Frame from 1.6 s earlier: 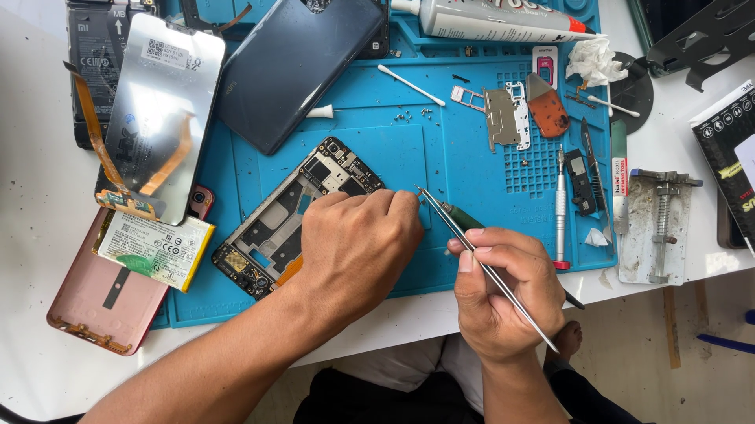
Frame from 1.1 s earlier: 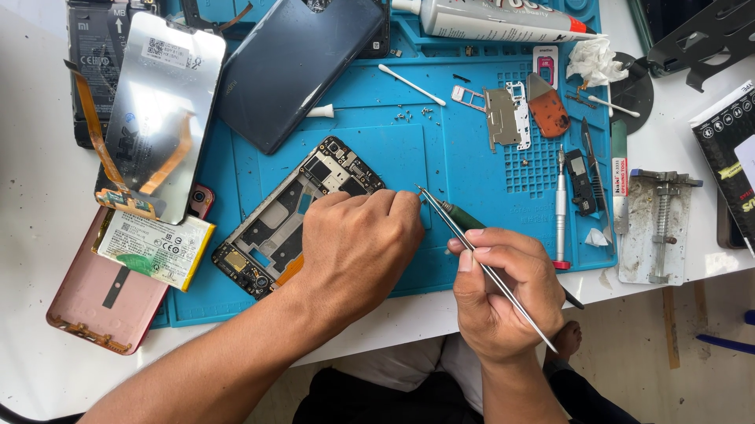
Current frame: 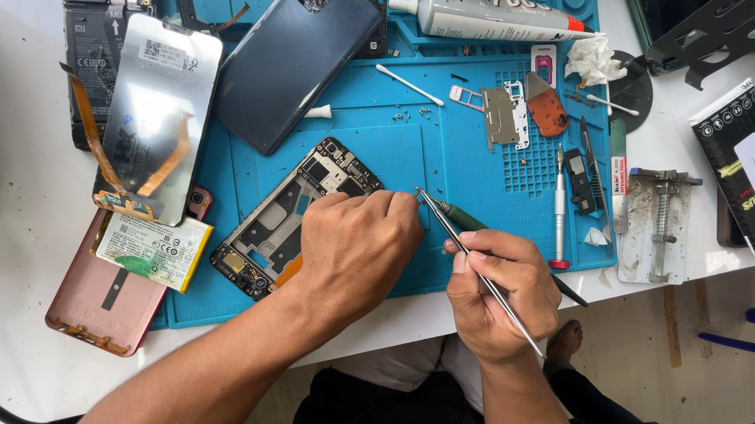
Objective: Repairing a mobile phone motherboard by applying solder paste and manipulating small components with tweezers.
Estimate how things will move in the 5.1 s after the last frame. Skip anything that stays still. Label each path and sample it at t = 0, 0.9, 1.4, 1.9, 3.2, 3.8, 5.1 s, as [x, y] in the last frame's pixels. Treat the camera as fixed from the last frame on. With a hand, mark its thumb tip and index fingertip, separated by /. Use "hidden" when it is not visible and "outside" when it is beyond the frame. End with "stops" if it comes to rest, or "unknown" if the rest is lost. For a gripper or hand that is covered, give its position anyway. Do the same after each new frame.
metal tweezers: [483, 272] [485, 274] [484, 273] [487, 274] [488, 273] [492, 273] [716, 290]
left hand: [396, 207]/[390, 233] [394, 206]/[389, 234] [397, 207]/[390, 235] [395, 207]/[390, 235] [399, 210]/[390, 235] [392, 208]/[390, 236] [412, 201]/[387, 240]
right hand: [464, 253]/[475, 262] [468, 257]/[480, 262] [465, 254]/[475, 261] [469, 256]/[480, 261] [469, 253]/[481, 258] [474, 256]/[488, 257] [667, 291]/[708, 289]

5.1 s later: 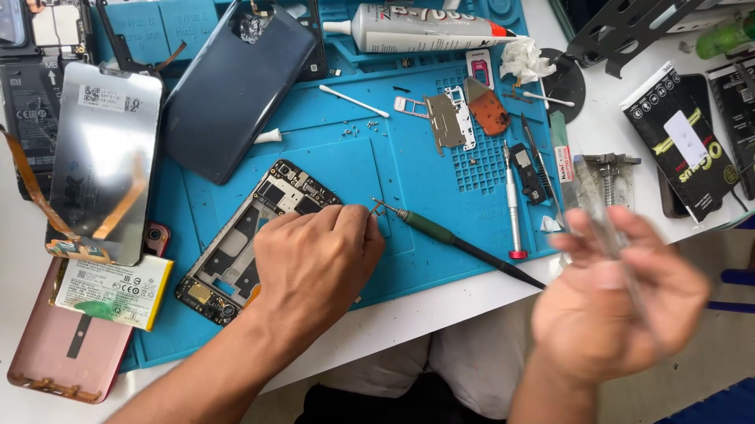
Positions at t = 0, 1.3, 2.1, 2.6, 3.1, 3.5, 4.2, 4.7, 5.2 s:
metal tweezers: [621, 266] [545, 160] stops
metal scalpel: [540, 168] [541, 167] [540, 170] [493, 207] [437, 251] [466, 247] [442, 270] [412, 274] [413, 275]
left hand: [367, 212]/[347, 252] [364, 210]/[344, 251] [357, 211]/[344, 250] [347, 214]/[344, 251] [353, 214]/[341, 254] stops
right hand: [599, 270]/[635, 263] [562, 185]/[558, 179] [547, 183]/[557, 202] [551, 212]/[559, 222] [464, 287]/[448, 264] [467, 300]/[473, 246] [449, 289]/[445, 255] [417, 285]/[415, 267] [415, 284]/[413, 270]

